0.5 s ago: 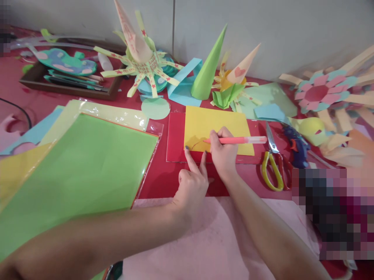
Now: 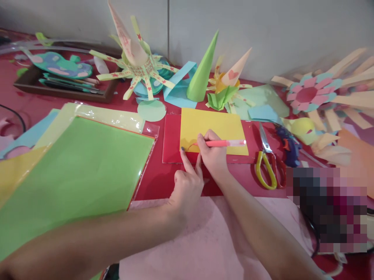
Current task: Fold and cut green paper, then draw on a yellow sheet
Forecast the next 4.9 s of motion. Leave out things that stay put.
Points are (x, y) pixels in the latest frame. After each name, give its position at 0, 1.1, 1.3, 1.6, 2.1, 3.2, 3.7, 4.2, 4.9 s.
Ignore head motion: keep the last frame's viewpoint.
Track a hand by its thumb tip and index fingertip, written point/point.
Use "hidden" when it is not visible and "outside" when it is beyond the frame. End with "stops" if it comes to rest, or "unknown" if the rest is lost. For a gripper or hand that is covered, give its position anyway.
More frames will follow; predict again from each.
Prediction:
coral pink marker pen: (222, 143) (232, 139) (227, 141) (223, 141) (228, 137) (231, 137) (233, 142) (229, 143) (233, 141)
right hand: (200, 135)/(208, 147) (208, 133)/(215, 144) (205, 133)/(212, 145) (204, 135)/(211, 145) (210, 135)/(215, 144) (213, 137)/(218, 145) (210, 134)/(217, 145) (205, 134)/(211, 147) (215, 137)/(220, 147)

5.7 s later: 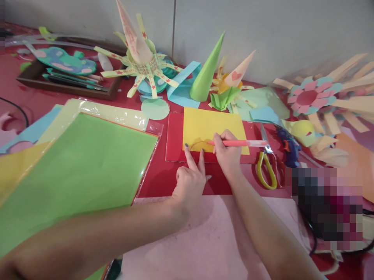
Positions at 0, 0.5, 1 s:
coral pink marker pen: (238, 143) (239, 138) (249, 139)

